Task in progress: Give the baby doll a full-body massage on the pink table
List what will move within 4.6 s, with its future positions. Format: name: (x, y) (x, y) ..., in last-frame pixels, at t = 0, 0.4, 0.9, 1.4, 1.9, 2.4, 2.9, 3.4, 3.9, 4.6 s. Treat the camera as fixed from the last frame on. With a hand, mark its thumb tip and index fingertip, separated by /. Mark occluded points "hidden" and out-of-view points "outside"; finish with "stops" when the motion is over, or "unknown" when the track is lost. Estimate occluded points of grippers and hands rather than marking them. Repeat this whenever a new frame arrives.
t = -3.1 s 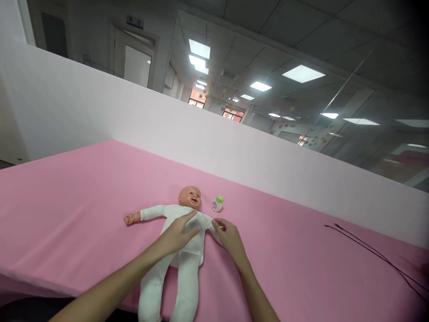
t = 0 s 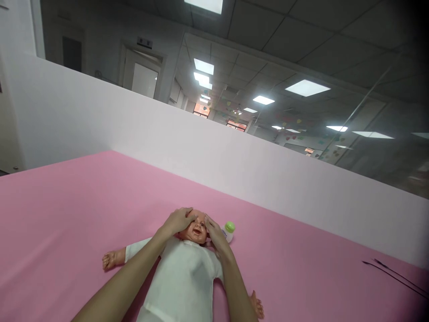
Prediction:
baby doll in white outfit: (184, 283) (184, 283) (184, 283) (184, 281) (182, 296) (183, 297) (183, 296) (183, 295) (182, 293) (183, 299)
left hand: (196, 214)/(194, 209) (198, 215)/(194, 210) (197, 212)/(196, 216) (195, 207)/(195, 220) (193, 235)/(191, 219) (188, 238)/(189, 222) (188, 237)/(188, 223) (187, 236)/(187, 222) (173, 245)/(175, 235) (136, 241)/(135, 232)

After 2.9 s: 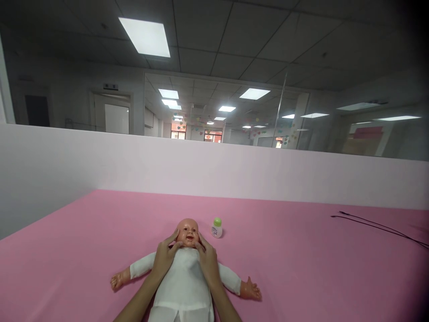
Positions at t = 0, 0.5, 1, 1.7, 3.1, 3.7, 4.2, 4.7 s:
left hand: (181, 240)/(180, 230) (180, 240)/(179, 229) (170, 252)/(171, 245) (137, 255)/(134, 250) (158, 254)/(162, 245) (153, 247)/(154, 247) (158, 266)/(173, 263) (152, 247)/(153, 248)
right hand: (196, 239)/(197, 231) (197, 239)/(197, 230) (202, 248)/(201, 258) (242, 294)/(244, 285) (212, 258)/(208, 248) (220, 248)/(221, 250) (209, 275)/(196, 272) (220, 250)/(220, 249)

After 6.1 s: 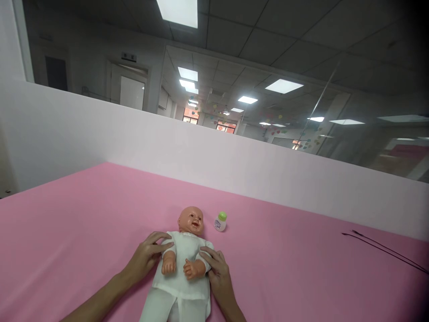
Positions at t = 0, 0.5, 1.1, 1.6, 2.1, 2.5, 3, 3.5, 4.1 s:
left hand: (160, 249)/(176, 244) (158, 232)/(160, 232) (159, 235)/(163, 234) (160, 243)/(170, 238) (158, 231)/(159, 232) (160, 241)/(168, 236) (158, 232)/(161, 228) (160, 248)/(175, 244) (148, 222)/(132, 209)
right hand: (208, 264)/(199, 252) (220, 247)/(220, 245) (215, 250)/(215, 246) (208, 260)/(204, 252) (217, 249)/(216, 247) (210, 255)/(209, 248) (214, 251)/(214, 246) (204, 260)/(203, 252) (231, 244)/(232, 244)

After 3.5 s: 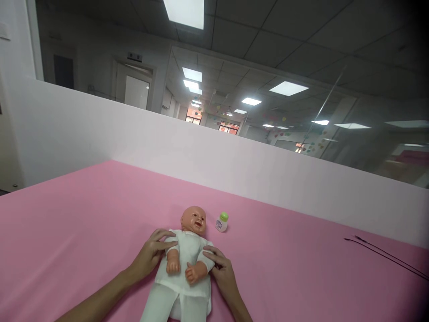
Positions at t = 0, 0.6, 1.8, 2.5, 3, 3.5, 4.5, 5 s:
left hand: (163, 246)/(178, 242) (151, 220)/(136, 207) (218, 211)/(225, 216) (212, 228)/(225, 229) (191, 243)/(213, 234) (182, 246)/(204, 242) (171, 244)/(173, 227) (160, 239)/(161, 228)
right hand: (206, 259)/(205, 251) (232, 245)/(233, 244) (233, 231)/(228, 214) (215, 237)/(215, 219) (190, 284)/(201, 235) (181, 280)/(191, 237) (205, 258)/(215, 247) (206, 259)/(211, 248)

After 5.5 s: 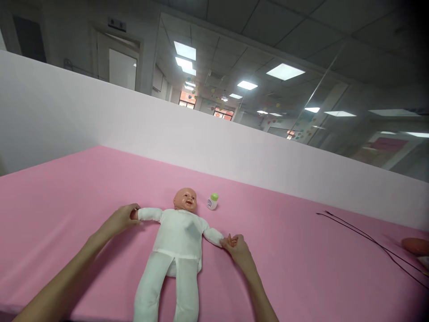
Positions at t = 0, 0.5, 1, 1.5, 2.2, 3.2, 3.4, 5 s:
left hand: (141, 222)/(139, 217) (154, 229)/(157, 229) (161, 197)/(164, 195) (166, 206)/(165, 208) (165, 204)/(163, 212) (165, 205)/(165, 208) (165, 208)/(165, 210) (164, 213)/(166, 209)

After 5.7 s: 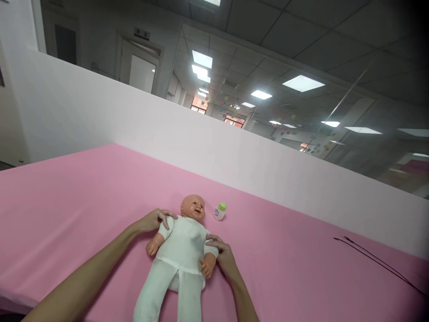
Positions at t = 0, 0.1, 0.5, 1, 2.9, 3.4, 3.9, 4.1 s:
left hand: (167, 227)/(169, 228) (166, 226)/(170, 227) (159, 201)/(144, 189) (149, 205)/(147, 197) (220, 197)/(229, 207) (204, 219)/(214, 211) (199, 226)/(216, 223) (191, 222)/(204, 223)
right hand: (208, 249)/(207, 245) (209, 248)/(208, 242) (235, 234)/(236, 232) (236, 245)/(236, 243) (220, 212)/(222, 203) (198, 231)/(205, 208) (202, 230)/(205, 211) (203, 230)/(210, 215)

